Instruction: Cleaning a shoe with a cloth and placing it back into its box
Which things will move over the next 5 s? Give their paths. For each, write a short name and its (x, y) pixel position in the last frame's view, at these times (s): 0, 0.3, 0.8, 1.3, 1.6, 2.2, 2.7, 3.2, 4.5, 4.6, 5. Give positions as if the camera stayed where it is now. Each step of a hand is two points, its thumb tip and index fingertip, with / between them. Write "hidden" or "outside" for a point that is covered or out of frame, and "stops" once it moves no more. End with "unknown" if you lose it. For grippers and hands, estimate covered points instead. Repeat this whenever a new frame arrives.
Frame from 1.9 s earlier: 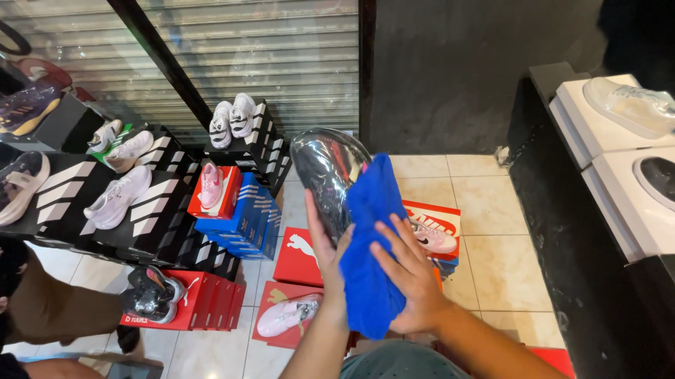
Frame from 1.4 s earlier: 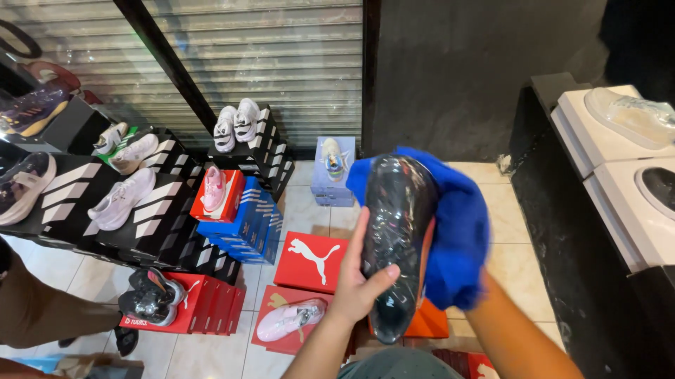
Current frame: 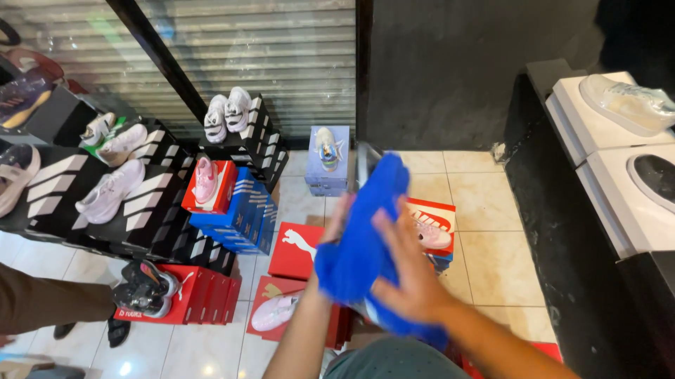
black plastic-wrapped shoe: (364, 184) (353, 206) (428, 278) outside outside outside outside outside stops
blue cloth: (367, 244) (385, 279) (488, 322) outside outside outside outside (522, 336) (407, 290) (397, 285) (381, 269)
orange Nike shoebox: (434, 312) (434, 312) (434, 312) (434, 312) (434, 312) (434, 312) (434, 312) (430, 302) (372, 270) (363, 262) (353, 263)
left hand: (356, 234)/(349, 198) (359, 243)/(328, 201) (445, 316)/(433, 262) (511, 332)/(512, 335) (528, 351)/(522, 348) outside outside (418, 320)/(406, 305) (345, 255)/(333, 255) (340, 248)/(327, 251) (328, 251)/(317, 242)
right hand: (370, 281)/(379, 213) (388, 298)/(408, 234) (486, 247)/(462, 273) outside outside outside outside (519, 345)/(520, 336) (403, 288)/(410, 281) (398, 280)/(405, 277) (366, 286)/(370, 282)

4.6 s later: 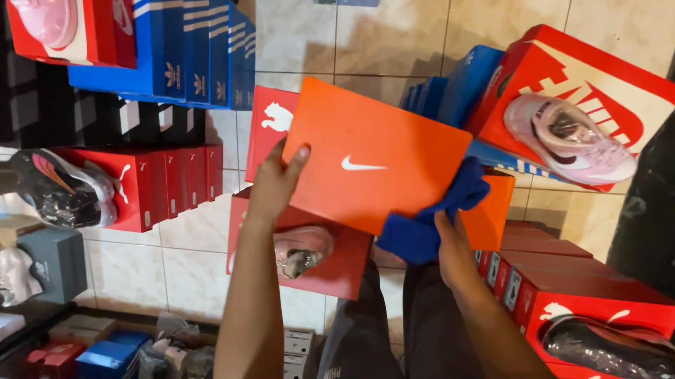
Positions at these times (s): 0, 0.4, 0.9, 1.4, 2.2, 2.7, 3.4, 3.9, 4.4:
blue cloth: (435, 216) (408, 186) (352, 152) (320, 113) (339, 124) (347, 148) (362, 174) (289, 126) (282, 115)
orange Nike shoebox: (371, 160) (342, 155) (349, 152) (350, 160) (354, 147) (341, 141) (322, 138) (313, 124) (325, 134)
left hand: (319, 149)/(296, 142) (296, 143)/(276, 117) (291, 141)/(286, 118) (293, 144)/(284, 128) (288, 144)/(285, 136) (287, 149)/(278, 134) (265, 132)/(261, 121) (302, 155)/(284, 120) (275, 94)/(276, 98)
right hand: (441, 213)/(452, 195) (373, 220)/(382, 207) (323, 180)/(318, 145) (287, 112)/(311, 92) (298, 146)/(300, 114) (312, 177)/(314, 150) (337, 168)/(357, 144) (333, 120)/(333, 94) (338, 152)/(375, 100)

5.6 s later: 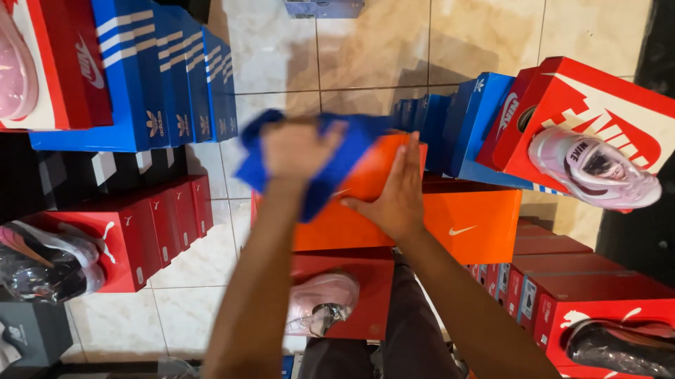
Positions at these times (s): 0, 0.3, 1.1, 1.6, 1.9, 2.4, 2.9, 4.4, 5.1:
blue cloth: (311, 158) (293, 160) (252, 219) (255, 114) (337, 64) (309, 63) (328, 64) (164, 326) (280, 248)
orange Nike shoebox: (346, 195) (342, 196) (344, 203) (323, 184) (303, 171) (327, 179) (322, 175) (347, 221) (333, 183)
left hand: (342, 124)/(315, 140) (299, 129)/(281, 133) (231, 226)/(247, 237) (325, 165)/(310, 150) (361, 120)/(368, 74) (339, 94)/(332, 51) (349, 99)/(344, 74) (133, 296)/(140, 312) (270, 209)/(264, 195)
right hand: (343, 204)/(401, 143) (342, 205)/(383, 144) (403, 179)/(408, 141) (404, 146)/(412, 108) (385, 134)/(388, 111) (402, 137)/(405, 108) (398, 135)/(402, 103) (475, 207)/(435, 175) (396, 186)/(412, 161)

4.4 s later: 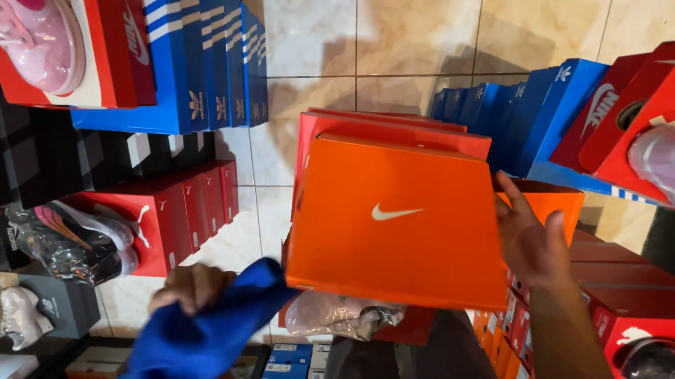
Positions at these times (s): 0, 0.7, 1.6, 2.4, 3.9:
blue cloth: (211, 321) (323, 245) (547, 251) (609, 377) (468, 168)
orange Nike shoebox: (395, 221) (378, 179) (303, 155) stops
orange Nike shoebox: (554, 208) (554, 208) (552, 230) (674, 337) (369, 229)
left hand: (181, 288)/(188, 305) (315, 204)/(308, 188) (473, 231)/(436, 224) (492, 311)/(456, 272) (307, 185)/(293, 146)
right hand: (554, 217)/(495, 177) (450, 187)/(467, 160) (561, 240)/(568, 240) (646, 363)/(634, 340) (411, 189)/(434, 122)

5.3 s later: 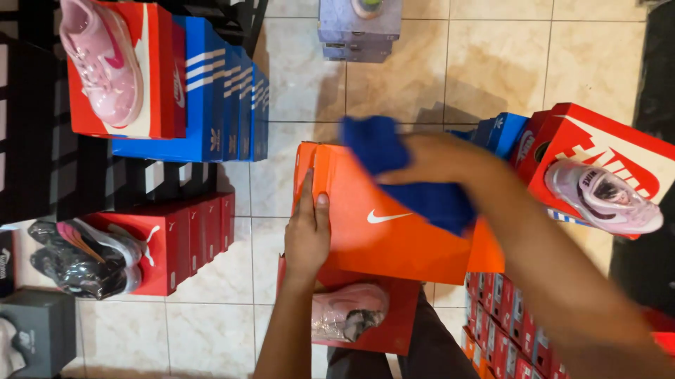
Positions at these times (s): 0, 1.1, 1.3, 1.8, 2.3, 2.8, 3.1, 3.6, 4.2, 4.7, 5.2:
blue cloth: (409, 177) (435, 166) (377, 209) (389, 207) (458, 189) (470, 192) (426, 221) (452, 184) (401, 199) (387, 189) (327, 143)
orange Nike shoebox: (395, 214) (395, 211) (402, 212) (398, 205) (390, 209) (393, 211) (394, 202) (389, 202) (397, 202) (404, 197) (391, 187)
left hand: (323, 194)/(310, 168) (298, 221)/(295, 175) (302, 220)/(295, 177) (319, 203)/(306, 174) (355, 204)/(311, 179) (350, 204)/(307, 180) (333, 193)/(308, 174) (336, 191)/(310, 173) (314, 188)/(308, 168) (401, 222)/(386, 184) (311, 155)/(285, 152)
right hand: (377, 190)/(397, 161) (405, 211)/(420, 160) (352, 245)/(355, 191) (360, 237)/(366, 187) (444, 191)/(469, 160) (451, 185)/(466, 170) (375, 249)/(398, 207) (403, 214)/(421, 158) (359, 227)/(380, 204) (429, 195)/(462, 145) (413, 200)/(444, 142)

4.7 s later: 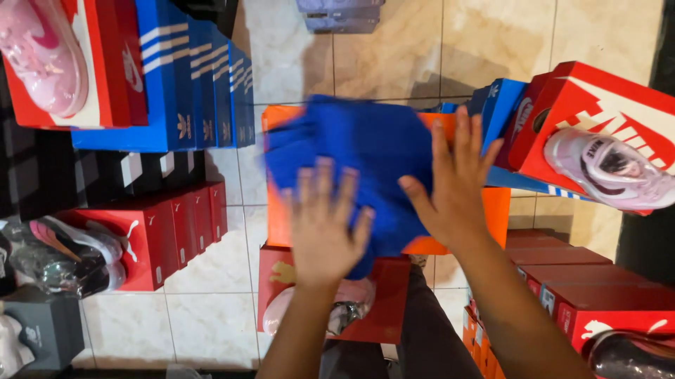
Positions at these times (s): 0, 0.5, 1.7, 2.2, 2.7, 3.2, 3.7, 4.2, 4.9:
blue cloth: (353, 174) (291, 125) (242, 42) (287, 1) (267, 21) (273, 17) (322, 21) (199, 329) (268, 301)
orange Nike shoebox: (371, 181) (361, 170) (350, 164) (351, 159) (345, 158) (337, 152) (335, 162) (357, 186) (361, 201)
left hand: (371, 208)/(351, 168) (272, 140)/(246, 139) (314, 93)/(276, 72) (296, 42)/outside (298, 41)/outside (310, 41)/outside (343, 39)/(356, 5) (91, 334)/(121, 334) (271, 241)/(256, 210)
right hand: (399, 178)/(432, 119) (384, 183)/(415, 117) (436, 99)/(451, 52) (426, 95)/(440, 59) (421, 92)/(437, 52) (422, 94)/(431, 61) (421, 98)/(433, 71) (485, 183)/(480, 145) (431, 216)/(457, 165)

